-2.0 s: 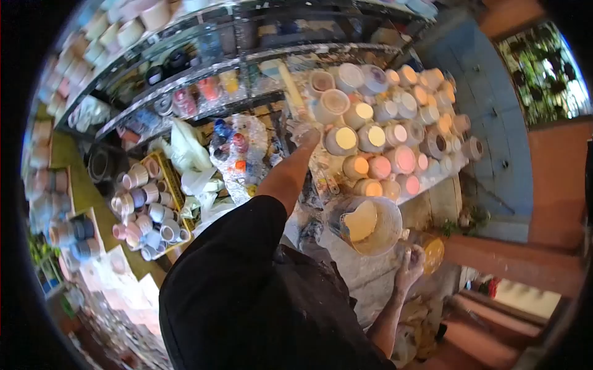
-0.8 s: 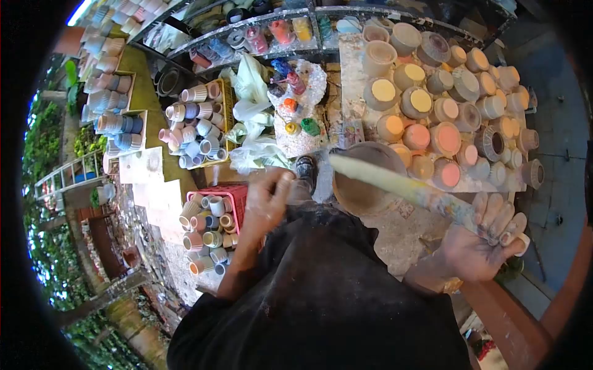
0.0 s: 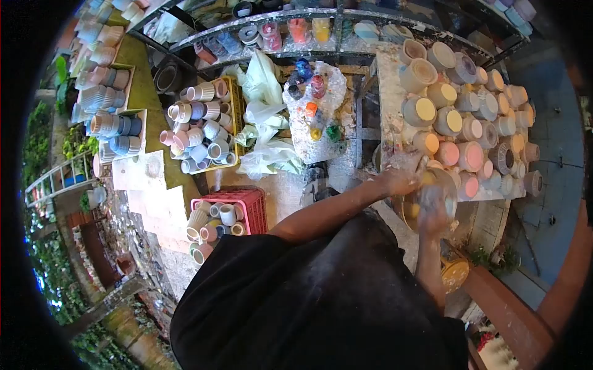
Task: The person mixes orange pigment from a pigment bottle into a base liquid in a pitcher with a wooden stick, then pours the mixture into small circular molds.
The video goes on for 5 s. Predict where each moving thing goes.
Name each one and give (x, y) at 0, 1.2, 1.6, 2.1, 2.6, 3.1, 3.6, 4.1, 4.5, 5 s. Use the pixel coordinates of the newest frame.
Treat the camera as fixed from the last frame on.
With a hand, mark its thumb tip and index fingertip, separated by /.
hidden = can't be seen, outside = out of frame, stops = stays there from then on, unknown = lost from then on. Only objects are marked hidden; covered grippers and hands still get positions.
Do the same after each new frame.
wooden stirring stick: (430, 192) (434, 209) (442, 194) (433, 186) (439, 197) (433, 177) (430, 204) (431, 182) (425, 214) (424, 182)
right hand: (435, 195)/(431, 194) (473, 212)/(467, 212) (463, 189)/(458, 190) (461, 191)/(452, 194) (455, 192)/(452, 193) (457, 176)/(460, 170) (446, 199)/(440, 201) (446, 178)/(445, 178) (441, 216)/(441, 215) (436, 189)/(435, 192)

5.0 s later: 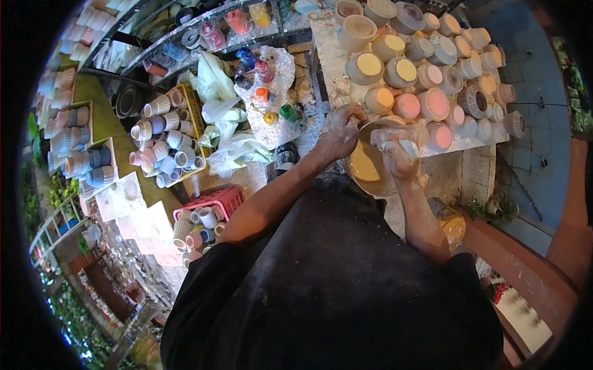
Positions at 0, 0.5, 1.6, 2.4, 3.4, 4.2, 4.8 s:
wooden stirring stick: (387, 141) (404, 139) (392, 144) (399, 143) (384, 148) (390, 155) (388, 137)
right hand: (382, 141)/(383, 145) (403, 134)/(409, 148) (393, 158)/(402, 152) (418, 130)/(414, 129) (381, 150)/(388, 159) (399, 168)/(402, 165) (388, 134)/(387, 143)

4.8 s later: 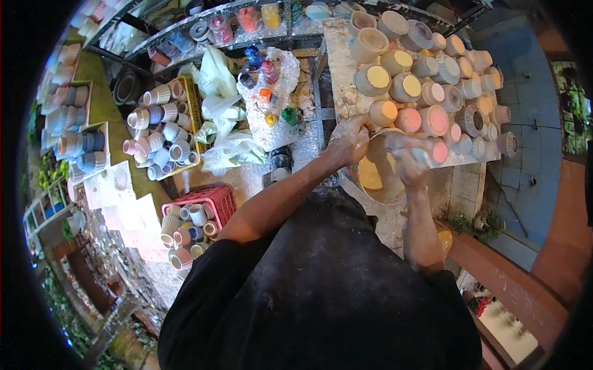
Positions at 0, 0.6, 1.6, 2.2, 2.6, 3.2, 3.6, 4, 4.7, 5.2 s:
wooden stirring stick: (400, 148) (411, 168) (408, 150) (412, 165) (387, 184) (387, 192) (388, 168) (412, 154) (402, 177) (410, 154)
right hand: (400, 145)/(398, 153) (427, 175)/(429, 175) (409, 150)/(408, 148) (416, 170)/(419, 167) (383, 192)/(389, 196) (384, 195)/(393, 197) (384, 166)/(390, 172) (435, 163)/(427, 162) (410, 182)/(413, 190) (433, 153)/(423, 156)

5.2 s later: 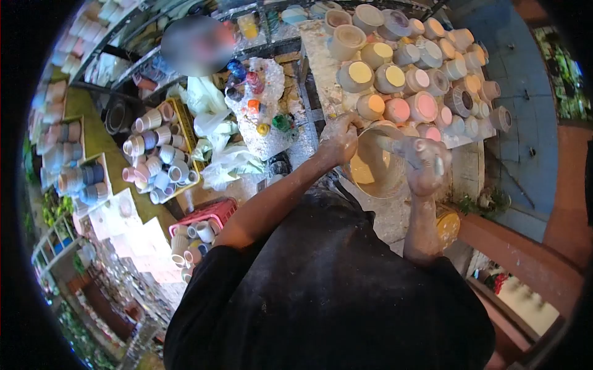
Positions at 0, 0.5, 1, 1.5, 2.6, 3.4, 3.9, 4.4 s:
wooden stirring stick: (397, 147) (386, 171) (383, 149) (397, 146) (384, 174) (386, 179) (385, 175) (374, 180)
right hand: (419, 142)/(409, 146) (380, 174)/(383, 184) (374, 147)/(377, 146) (386, 143)/(392, 148) (398, 178)/(399, 176) (386, 191)/(398, 196) (381, 183)/(384, 189) (377, 184)/(383, 191)

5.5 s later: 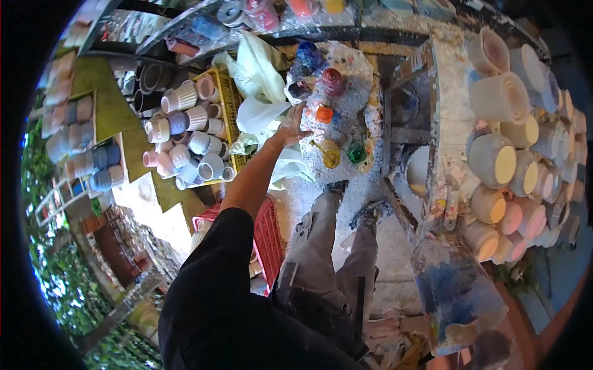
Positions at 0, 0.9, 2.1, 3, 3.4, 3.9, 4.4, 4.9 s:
wooden stirring stick: hidden (478, 346) outside (480, 369) (479, 344) (465, 343) (465, 347) (464, 351)
orange pigment bottle: (323, 115) (255, 172) (462, 367) (437, 360) (309, 171) (321, 115) (334, 116) (334, 117)
left hand: (311, 133)/(307, 103) (261, 178)/(247, 160) outside outside/(451, 358) (335, 196)/(319, 154) (325, 127)/(326, 110) (336, 123)/(339, 107) (298, 120)/(300, 110)
right hand: (488, 331)/(488, 331) outside/(472, 367) outside outside (480, 353)/(486, 349) (473, 364)/(469, 366) (479, 361)/(473, 361) (471, 350)/(466, 353)

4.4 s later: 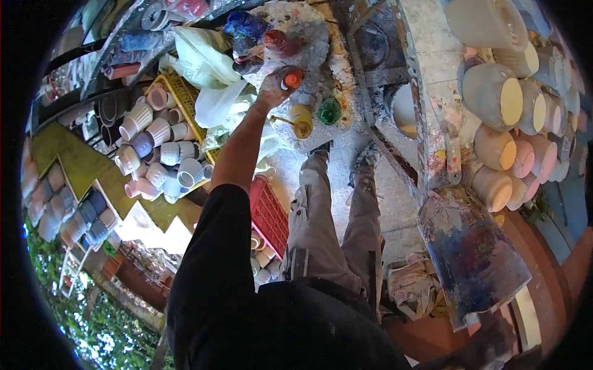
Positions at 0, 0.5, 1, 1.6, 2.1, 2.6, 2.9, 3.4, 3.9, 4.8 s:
wooden stirring stick: (487, 323) (485, 333) (496, 348) (509, 337) (504, 365) (477, 360) (506, 344) (475, 357) (476, 363) (465, 365)
left hand: (295, 87)/(294, 68) (254, 97)/(253, 85) (267, 253)/(275, 248) (294, 277)/(295, 270) (311, 274)/(312, 267) (326, 280)/(324, 274) (323, 280)/(324, 275) (329, 276)/(330, 271) (320, 267)/(322, 261) (328, 272)/(331, 267)
right hand: (501, 340)/(496, 340) (493, 332)/(488, 333) (483, 358)/(494, 351) (501, 341)/(503, 342) (499, 369)/(504, 363) (476, 361)/(482, 358) (504, 344)/(508, 343) (484, 359)/(488, 354) (494, 363)/(490, 359) (470, 365)/(468, 364)

